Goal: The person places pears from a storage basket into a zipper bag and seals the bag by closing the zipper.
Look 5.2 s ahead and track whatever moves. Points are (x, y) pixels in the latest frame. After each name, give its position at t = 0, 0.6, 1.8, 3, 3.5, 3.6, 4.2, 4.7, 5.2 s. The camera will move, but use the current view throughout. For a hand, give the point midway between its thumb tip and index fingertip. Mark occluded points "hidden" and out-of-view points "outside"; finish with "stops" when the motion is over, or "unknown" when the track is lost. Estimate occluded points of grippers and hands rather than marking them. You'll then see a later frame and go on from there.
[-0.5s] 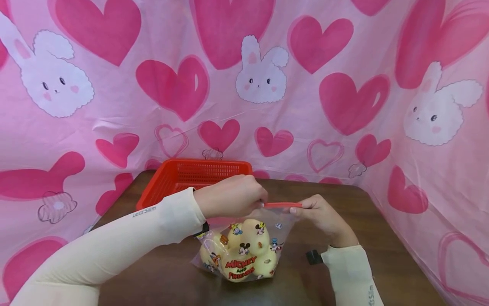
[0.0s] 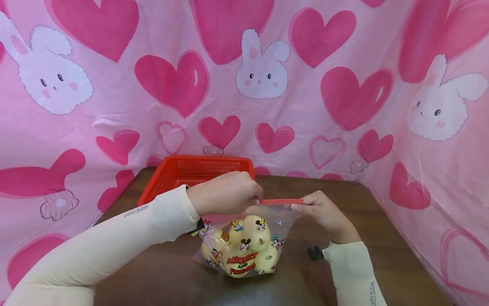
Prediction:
left hand: (261, 210) (255, 208) (241, 206) (226, 203) (222, 204) (221, 204) (215, 203) (211, 202) (207, 201)

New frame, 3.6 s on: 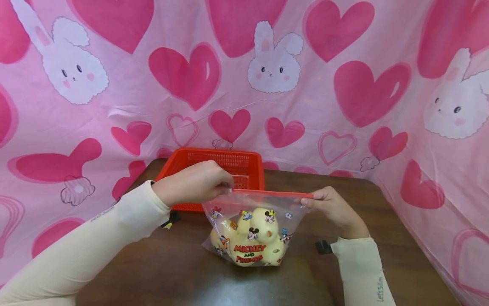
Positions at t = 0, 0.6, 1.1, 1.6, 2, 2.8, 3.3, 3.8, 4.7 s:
clear Mickey zipper bag of pears: (252, 229) (252, 228) (252, 228) (252, 228) (252, 227) (252, 227) (254, 228) (254, 229) (270, 228)
left hand: (231, 196) (226, 195) (222, 194) (218, 193) (215, 191) (208, 190) (210, 191) (210, 197) (224, 193)
right hand: (301, 206) (301, 206) (301, 206) (302, 205) (302, 205) (301, 205) (304, 205) (305, 206) (326, 209)

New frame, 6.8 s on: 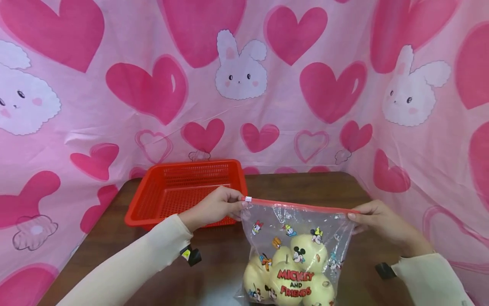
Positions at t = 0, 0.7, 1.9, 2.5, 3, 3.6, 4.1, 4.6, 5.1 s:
clear Mickey zipper bag of pears: (295, 258) (294, 241) (288, 226) (285, 226) (285, 226) (285, 226) (282, 220) (282, 217) (285, 216)
left hand: (248, 211) (255, 193) (252, 186) (247, 223) (248, 244) (258, 249) (259, 243) (258, 236) (262, 243)
right hand: (348, 220) (335, 207) (322, 200) (329, 219) (330, 246) (323, 261) (319, 250) (322, 250) (328, 237)

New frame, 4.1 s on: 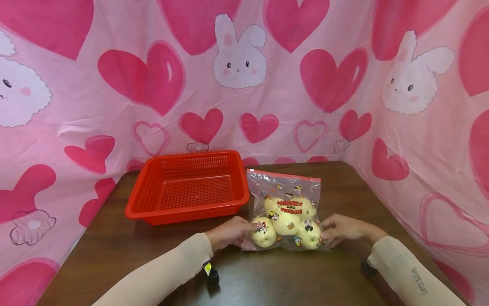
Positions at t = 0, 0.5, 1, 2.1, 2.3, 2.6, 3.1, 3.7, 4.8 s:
clear Mickey zipper bag of pears: (283, 211) (284, 208) (287, 207) (293, 213) stops
left hand: (261, 234) (260, 226) (264, 234) (259, 242) (260, 245) (260, 251) (258, 255) (259, 260) (260, 261)
right hand: (320, 239) (323, 239) (329, 226) (341, 249) (339, 234) (327, 193) (319, 187) stops

